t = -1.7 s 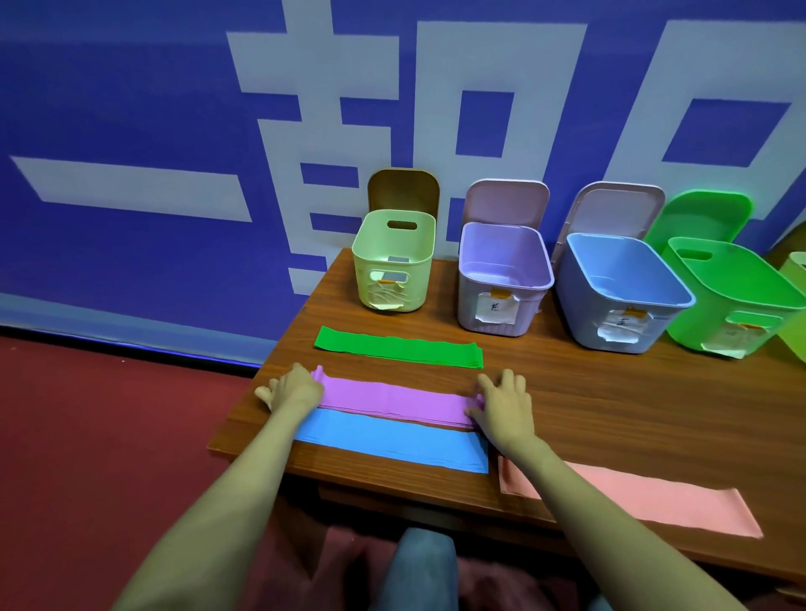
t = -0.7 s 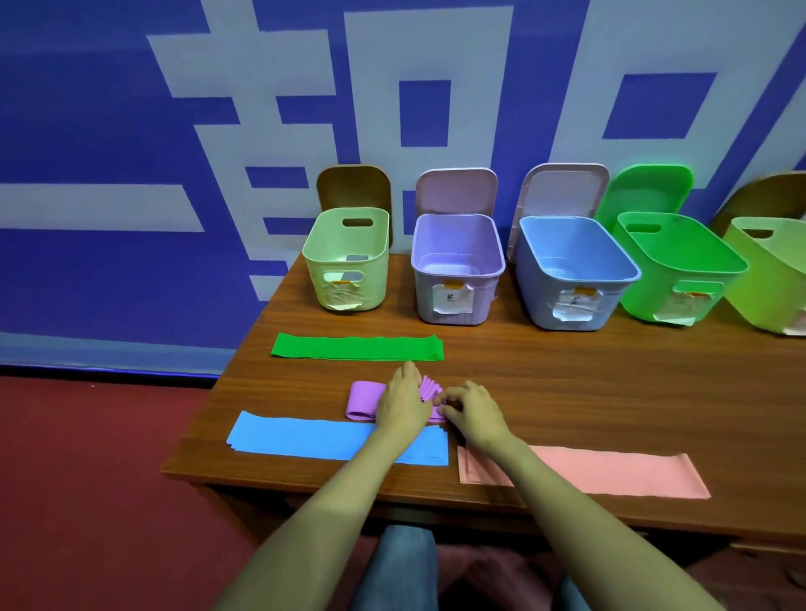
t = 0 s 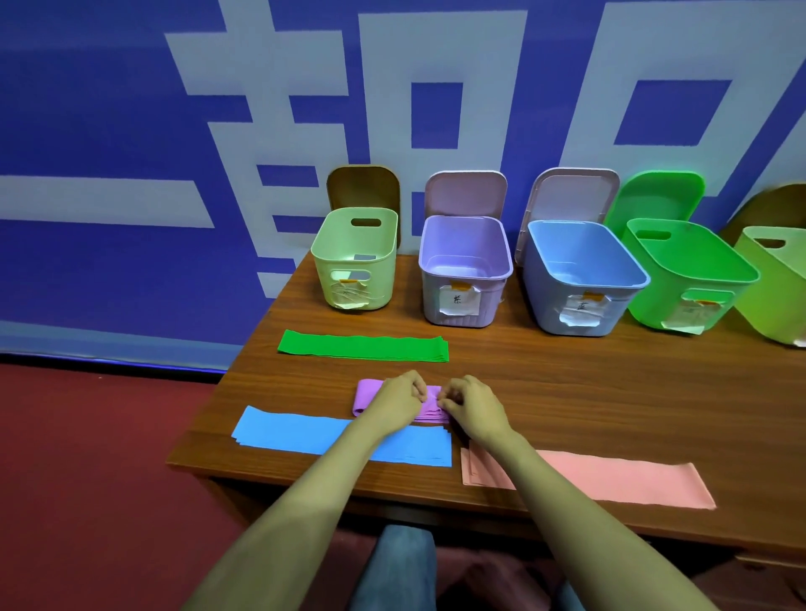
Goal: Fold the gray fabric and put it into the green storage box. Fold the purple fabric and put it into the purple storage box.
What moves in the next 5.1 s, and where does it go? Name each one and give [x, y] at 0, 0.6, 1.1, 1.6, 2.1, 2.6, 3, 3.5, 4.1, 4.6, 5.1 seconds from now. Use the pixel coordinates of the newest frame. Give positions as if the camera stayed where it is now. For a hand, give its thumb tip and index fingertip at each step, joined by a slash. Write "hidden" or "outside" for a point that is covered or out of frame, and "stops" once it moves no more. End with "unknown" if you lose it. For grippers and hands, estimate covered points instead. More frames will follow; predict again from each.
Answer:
purple fabric strips: [401, 401] [409, 399] [465, 350] [494, 329] [492, 247] [473, 234] [459, 270] [456, 280] [462, 260] [458, 270] [458, 270]
left hand: [405, 399]/[425, 397] [379, 388]/[359, 380] [465, 318]/[449, 290] [496, 342]/[489, 324] [494, 257]/[480, 257] [472, 250]/[455, 238] [455, 277]/[447, 275] [459, 292]/[449, 290] [466, 269]/[458, 275] [473, 286]/[476, 279] [397, 421]/[401, 412]
right hand: [442, 400]/[442, 402] [441, 396]/[444, 404] [464, 316]/[460, 296] [502, 287]/[501, 275] [499, 209]/[498, 212] [480, 205]/[481, 210] [467, 250]/[464, 251] [472, 264]/[469, 258] [477, 254]/[468, 241] [503, 277]/[498, 259] [459, 408]/[459, 395]

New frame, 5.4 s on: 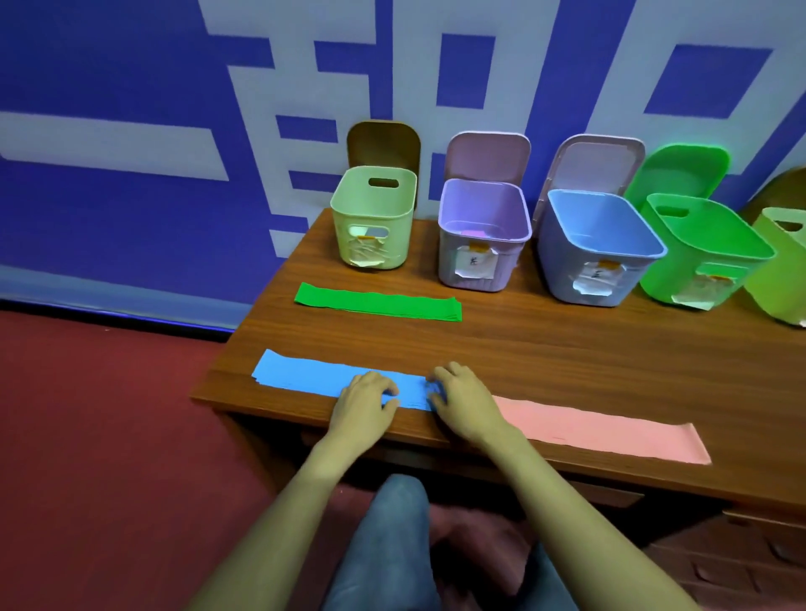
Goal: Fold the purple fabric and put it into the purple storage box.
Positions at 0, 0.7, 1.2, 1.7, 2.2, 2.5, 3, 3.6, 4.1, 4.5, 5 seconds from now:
blue fabric strips: [343, 380] [352, 382] [355, 382] [400, 389] [400, 387] [403, 388] [413, 390] [501, 341] [590, 258] [633, 198] [610, 220]
left hand: [394, 395]/[395, 388] [269, 377]/[255, 376] [271, 380]/[258, 369] [363, 366]/[361, 344] [435, 398]/[440, 382] [425, 401]/[435, 385] [370, 380]/[357, 382] [509, 308]/[497, 274] [589, 263]/[586, 254] [628, 198]/[633, 191] [608, 232]/[586, 220]
right hand: [431, 394]/[428, 380] [438, 387]/[430, 381] [438, 390]/[428, 381] [451, 385]/[444, 379] [469, 404]/[449, 395] [470, 382]/[457, 377] [467, 397]/[447, 394] [527, 292]/[515, 288] [611, 214]/[608, 213] [647, 155]/[645, 154] [617, 190]/[612, 194]

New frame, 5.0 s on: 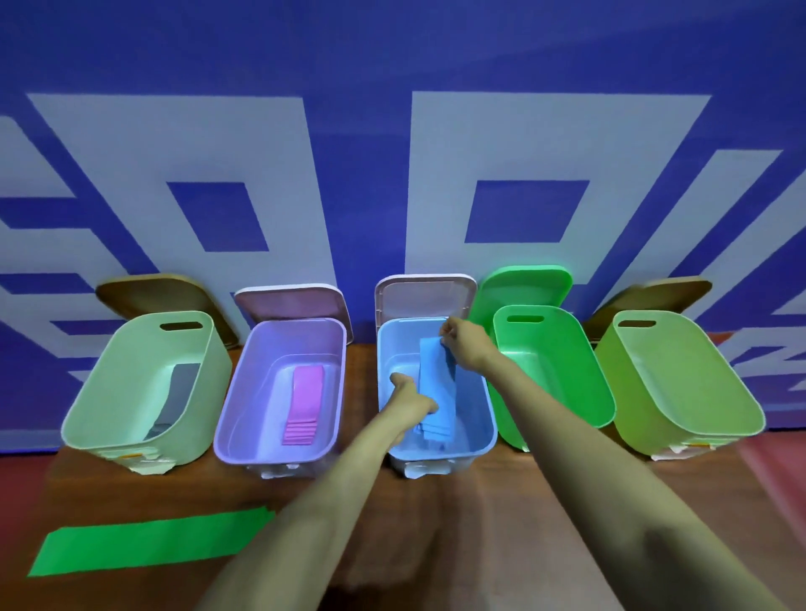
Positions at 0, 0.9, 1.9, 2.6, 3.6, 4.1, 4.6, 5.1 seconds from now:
blue fabric strips: [437, 388] [420, 395] [424, 401] stops
green fabric strips: [154, 543] [154, 543] [154, 543] [154, 543] [162, 542] [182, 577] outside outside
left hand: [434, 407]/[412, 386] [419, 418]/[417, 417] [344, 488]/[349, 464] [161, 582]/[159, 553] [61, 558]/[56, 553] [76, 574]/[56, 566] outside/[166, 583] outside/[322, 586]
right hand: [446, 339]/[444, 339] [432, 363]/[423, 358] [390, 472]/[384, 443] [238, 574]/[262, 541] [247, 534]/[275, 517] [289, 551]/[292, 533] [369, 605]/[384, 600] outside/[378, 598]

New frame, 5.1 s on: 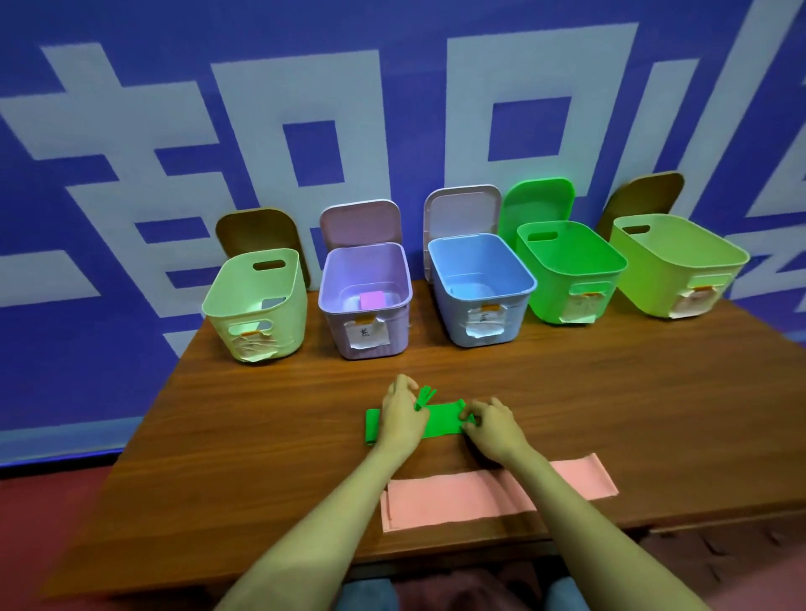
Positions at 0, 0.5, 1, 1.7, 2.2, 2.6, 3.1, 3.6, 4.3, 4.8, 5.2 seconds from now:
green fabric strips: [426, 420] [415, 422] [425, 419] [435, 387] [470, 378] [501, 328] [579, 231] [571, 246] [548, 289] [556, 270] [552, 275]
left hand: [417, 412]/[418, 391] [459, 435]/[454, 410] [385, 417]/[374, 403] [428, 357]/[430, 340] [467, 351]/[454, 324] [505, 350]/[501, 339] [583, 243]/[575, 238] [579, 255]/[557, 252] [561, 298]/[539, 298] [559, 280]/[561, 289] [545, 226]/[537, 231]
right hand: [465, 426]/[461, 419] [488, 418]/[471, 412] [469, 413]/[460, 405] [466, 346]/[460, 325] [477, 323]/[474, 320] [517, 281]/[511, 275] [588, 198]/[574, 201] [580, 224]/[553, 229] [554, 271]/[534, 275] [566, 258]/[542, 254] [582, 216]/[564, 205]

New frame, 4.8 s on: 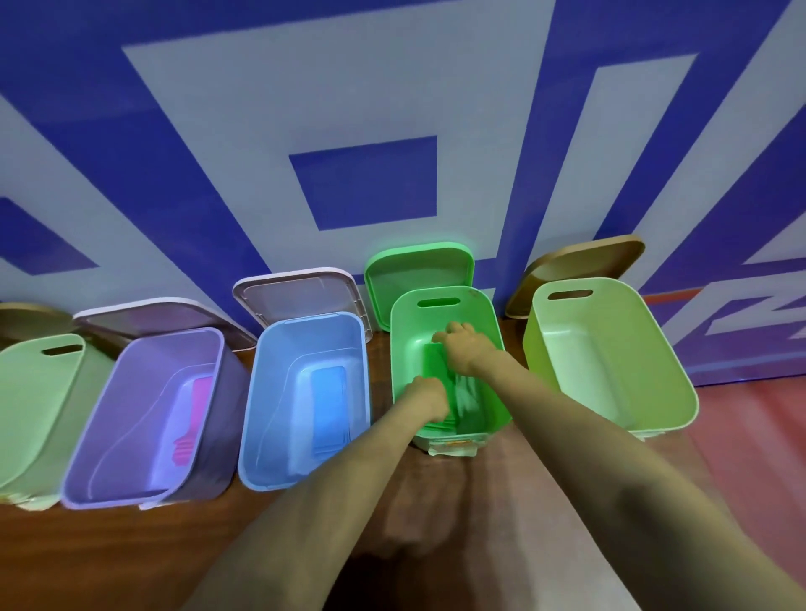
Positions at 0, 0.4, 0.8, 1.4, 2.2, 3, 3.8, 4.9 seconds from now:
left hand: [431, 405]/[434, 415] [368, 396]/[367, 385] [232, 515]/[243, 486] outside outside outside outside outside
right hand: [459, 349]/[435, 331] [437, 366]/[420, 332] [317, 517]/[310, 472] outside outside outside outside outside

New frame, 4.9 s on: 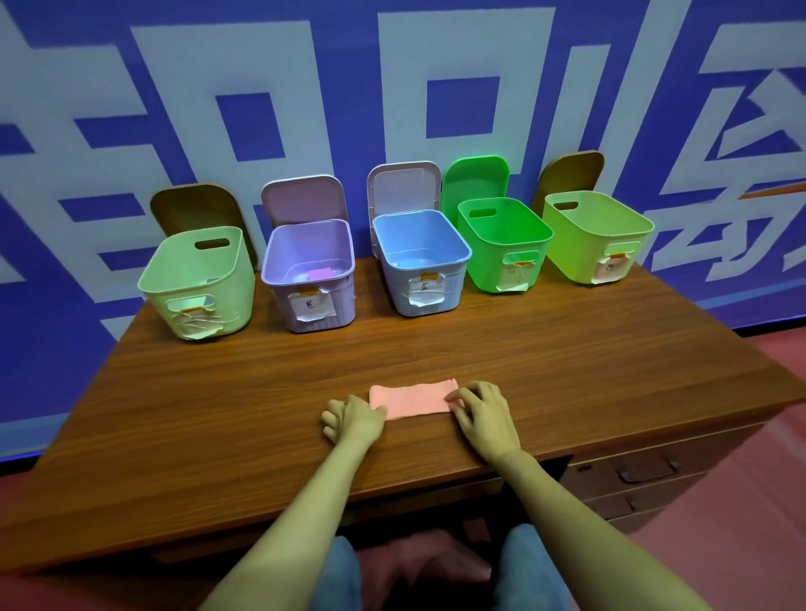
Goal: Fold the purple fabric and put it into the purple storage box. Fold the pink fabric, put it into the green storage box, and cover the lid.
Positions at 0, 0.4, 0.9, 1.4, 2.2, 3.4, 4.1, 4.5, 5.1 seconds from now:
pink fabric strips: [413, 399] [417, 383] [412, 367] [476, 297] [601, 183] [573, 248] [582, 248] stops
brown plastic lid: [569, 175] [569, 175] [569, 175] [569, 175] [569, 175] [569, 175] [576, 169] [567, 179] [594, 165]
left hand: [381, 405]/[356, 408] [399, 367]/[403, 359] [417, 367]/[410, 344] [478, 321]/[472, 316] [610, 199]/[585, 196] [601, 258]/[594, 265] [571, 207]/[562, 202] [565, 223]/[560, 216] [570, 222]/[557, 217]
right hand: [454, 404]/[449, 399] [434, 361]/[434, 332] [426, 320]/[427, 324] [490, 257]/[486, 253] [610, 159]/[593, 162] [575, 242]/[559, 243] [613, 154]/[599, 154] [592, 155]/[579, 149] [622, 142]/[615, 141]

